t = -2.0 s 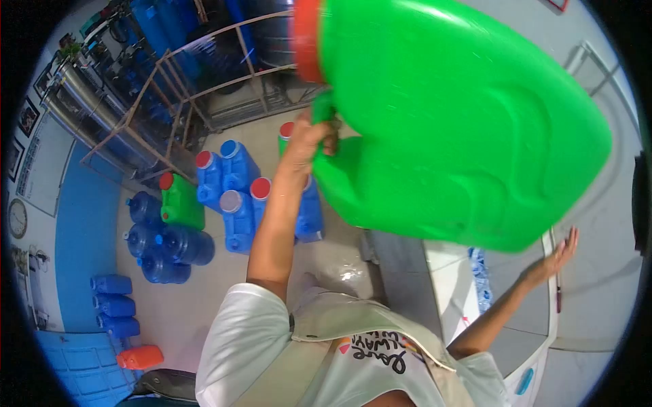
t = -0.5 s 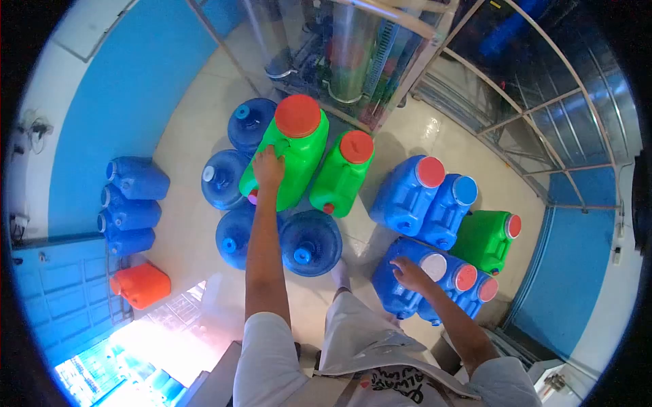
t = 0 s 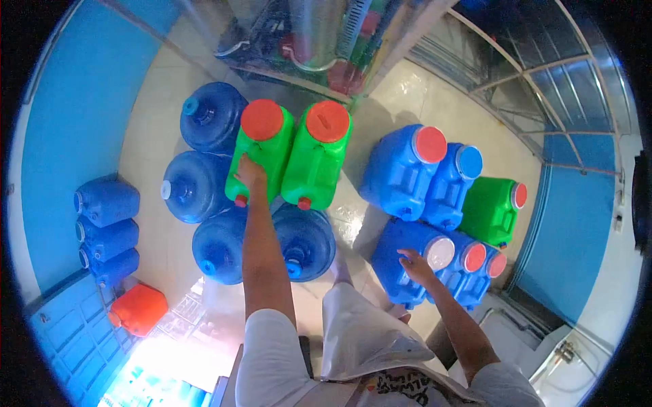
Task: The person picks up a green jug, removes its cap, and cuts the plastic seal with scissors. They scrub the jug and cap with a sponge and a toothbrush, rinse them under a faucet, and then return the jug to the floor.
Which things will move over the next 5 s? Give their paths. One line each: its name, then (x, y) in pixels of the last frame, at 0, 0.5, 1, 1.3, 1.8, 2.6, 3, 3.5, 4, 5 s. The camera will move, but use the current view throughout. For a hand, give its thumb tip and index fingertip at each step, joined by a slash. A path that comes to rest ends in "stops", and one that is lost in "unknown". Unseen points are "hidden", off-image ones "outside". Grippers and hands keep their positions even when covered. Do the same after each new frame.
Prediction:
green jug: (491, 211) (491, 211) (501, 214) (536, 227) (589, 334) outside outside outside stops
large red jug lid: (520, 195) (520, 195) (521, 194) (562, 206) hidden outside outside outside outside outside
small red spout cap: (502, 245) (502, 245) (519, 264) (532, 278) (557, 312) (547, 372) (515, 380) hidden hidden hidden
blue plastic seal strip: hidden hidden hidden hidden (576, 375) (533, 399) (522, 404) hidden hidden hidden
white plastic seal strip: (513, 196) (513, 196) (513, 202) (553, 212) (610, 320) outside outside outside outside outside
left hand: (263, 162)/(252, 154) (481, 289)/(490, 273) (501, 294)/(502, 288) (540, 292)/(539, 285) (597, 355)/(599, 350) outside outside (519, 404)/(522, 403) (520, 405)/(523, 402) (527, 397)/(527, 394)
right hand: (402, 259)/(401, 251) (498, 250)/(500, 242) (510, 229)/(512, 227) (548, 244)/(549, 242) (579, 362)/(582, 355) outside outside outside outside outside

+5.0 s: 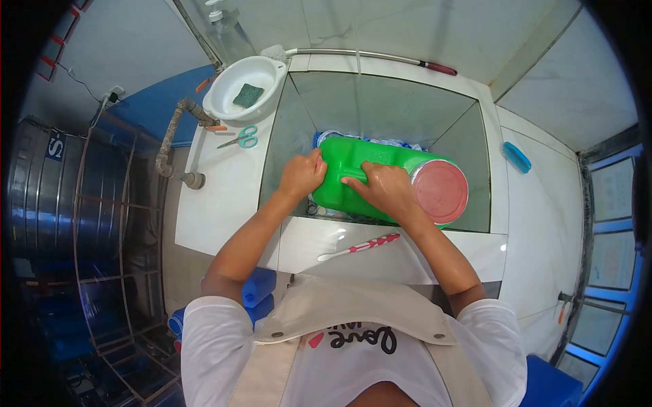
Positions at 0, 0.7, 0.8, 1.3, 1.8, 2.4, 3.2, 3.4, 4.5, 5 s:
green jug: (377, 181) (401, 152) (401, 148) (396, 147) (411, 168) (400, 184) (409, 184) stops
large red jug lid: (439, 191) (469, 146) (469, 145) (465, 154) (479, 185) (492, 195) (487, 201) stops
small red spout cap: hidden hidden hidden (349, 115) (368, 149) (325, 144) (241, 141) (268, 119) (306, 132) (309, 170)
teal-handled scissors: (240, 139) (240, 139) (240, 139) (240, 139) (240, 139) (240, 139) (294, 143) (316, 159) (323, 122) (342, 96)
blue plastic seal strip: hidden hidden hidden (350, 120) (371, 150) (320, 143) (246, 136) (274, 116) (308, 129) (313, 130)
white plastic seal strip: (416, 173) (449, 135) (448, 134) (442, 149) (461, 169) (472, 214) (473, 199) stops
left hand: (323, 160)/(320, 159) (363, 122)/(360, 118) (363, 117)/(359, 115) (355, 117)/(340, 125) (360, 165)/(349, 149) (347, 153)/(337, 151) (251, 140)/(249, 140) (279, 124)/(275, 119) (313, 138)/(314, 127) (310, 167)/(320, 154)
right hand: (349, 182)/(372, 176) (387, 133)/(411, 133) (387, 129)/(410, 131) (383, 128)/(408, 132) (402, 168)/(423, 167) (432, 181)/(432, 171) (296, 150)/(298, 151) (313, 159)/(314, 174) (325, 132)/(333, 121) (343, 104)/(346, 92)

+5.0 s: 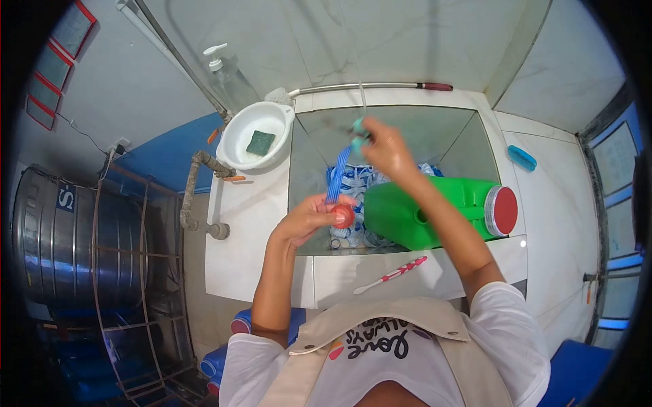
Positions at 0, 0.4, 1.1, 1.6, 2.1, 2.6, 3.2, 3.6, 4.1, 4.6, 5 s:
green jug: (430, 213) (430, 213) (430, 213) (430, 213) (424, 213) (353, 218) (356, 217) (354, 217) (365, 221) stops
large red jug lid: (503, 211) (503, 211) (503, 211) (503, 211) (483, 210) (392, 219) (397, 220) (395, 219) (350, 218) (332, 188) (340, 192)
small red spout cap: (342, 216) (315, 187) (321, 186) (303, 183) (260, 210) stops
teal-handled scissors: (358, 138) (373, 153) (350, 198) (360, 198) (500, 179) (406, 201) (417, 123) (430, 202) (350, 153) (359, 198) (381, 164)
white plastic seal strip: (491, 211) (491, 211) (491, 211) (491, 211) (465, 212) (447, 214) (419, 217) (415, 221) (345, 184) (316, 161) (336, 174)
left hand: (340, 211)/(346, 196) (318, 179)/(321, 173) (307, 165)/(328, 172) (287, 171)/(304, 175) (308, 192)/(289, 178) (407, 250)/(403, 199) (401, 224)/(392, 199) (384, 203)/(374, 183) (340, 221)/(336, 209) (322, 170)/(319, 161) (340, 183)/(332, 169)
right hand: (361, 147)/(362, 134) (376, 154)/(381, 156) (342, 204)/(359, 206) (370, 192)/(381, 198) (490, 175)/(501, 182) (405, 200)/(411, 191) (412, 120)/(400, 126) (423, 200)/(417, 194) (341, 153)/(335, 165) (366, 186)/(362, 225) (382, 154)/(376, 185)

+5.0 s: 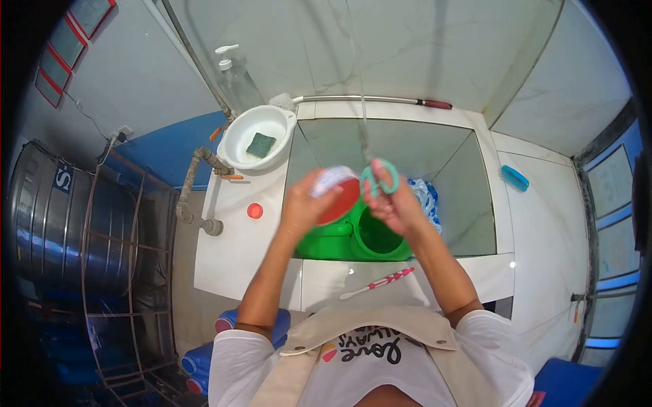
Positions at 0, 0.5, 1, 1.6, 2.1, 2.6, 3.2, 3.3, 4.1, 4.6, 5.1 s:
large red jug lid: (334, 196) (333, 203) (314, 145) (311, 125) (320, 129) (324, 133) (342, 158) (342, 159) (345, 155) (348, 159) (352, 158)
teal-handled scissors: (375, 171) (336, 179) (428, 115) (400, 155) (365, 164) (354, 175) (375, 144) (376, 149) (363, 156) (347, 162) (357, 164)
white plastic seal strip: (332, 179) (323, 177) (381, 151) hidden hidden hidden hidden hidden hidden hidden hidden
left hand: (335, 188)/(328, 175) (335, 188)/(335, 177) (311, 173)/(300, 148) (302, 146)/(290, 123) (305, 157)/(294, 124) (300, 163)/(296, 126) (305, 167)/(321, 141) (312, 172)/(323, 143) (325, 184)/(326, 148) (336, 197)/(338, 160) (343, 195)/(343, 162)
right hand: (377, 163)/(369, 192) (356, 182)/(350, 169) (423, 124)/(428, 120) (396, 156)/(393, 166) (364, 171)/(382, 190) (368, 165)/(387, 184) (370, 150)/(376, 155) (373, 158)/(387, 166) (375, 162)/(391, 182) (366, 163)/(372, 192) (371, 163)/(370, 196)

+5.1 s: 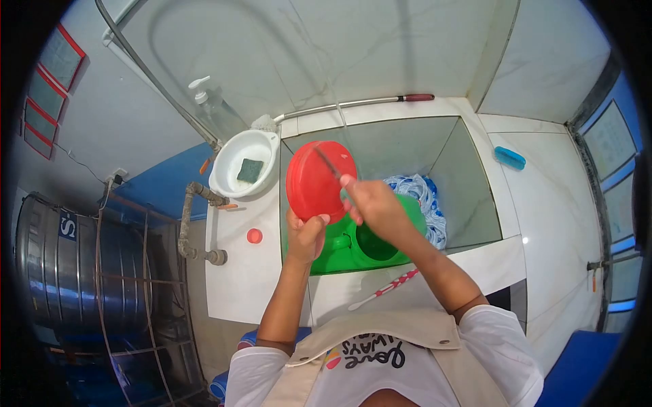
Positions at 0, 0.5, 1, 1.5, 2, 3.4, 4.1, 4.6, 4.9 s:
large red jug lid: (321, 183) (300, 168) (286, 166) (204, 199) (277, 229) (337, 188) (345, 164) (327, 175) (331, 162)
teal-handled scissors: (339, 179) (356, 187) (313, 194) (283, 200) (264, 218) stops
green and yellow sponge: (251, 171) (251, 171) (251, 171) (251, 171) (244, 171) (317, 158) (313, 167) (338, 132) (350, 137)
left hand: (327, 215)/(322, 182) (255, 179)/(285, 154) (251, 193)/(268, 158) (182, 227)/(185, 199) (246, 229)/(261, 216) (281, 163)/(331, 150) (306, 157)/(325, 150) (295, 155)/(316, 147) (308, 155)/(308, 150)
right hand: (349, 179)/(355, 210) (360, 206)/(372, 220) (342, 210)/(354, 224) (288, 204)/(304, 199) (250, 166)/(250, 160) (315, 167)/(317, 157) (324, 166)/(328, 156) (330, 138)/(336, 131) (336, 141)/(348, 139)

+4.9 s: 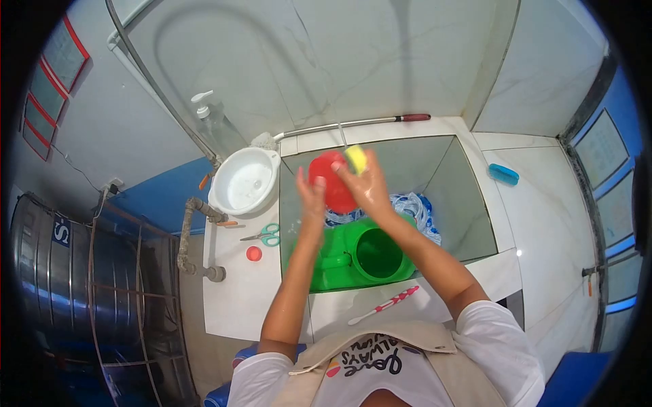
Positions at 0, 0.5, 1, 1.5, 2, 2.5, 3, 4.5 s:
green jug: (354, 255) (354, 255) (354, 255) (354, 255) (354, 252) (372, 212) (364, 215) (346, 230)
large red jug lid: (334, 182) (333, 200) (305, 204) (243, 266) stops
green and yellow sponge: (356, 159) (325, 176) (309, 214) (334, 220) (355, 225) (377, 181) (351, 179) (314, 236)
left hand: (313, 175)/(311, 170) (307, 182)/(333, 171) (283, 197)/(300, 182) (275, 263)/(248, 246) (345, 261)/(332, 250) (363, 198)/(349, 196) (338, 202)/(330, 210) (306, 225)/(304, 239)
right hand: (341, 161)/(352, 160) (334, 187)/(334, 183) (327, 200)/(324, 197) (347, 239)/(349, 230) (362, 224)/(367, 218) (390, 184)/(391, 176) (355, 193)/(353, 184) (328, 253)/(322, 249)

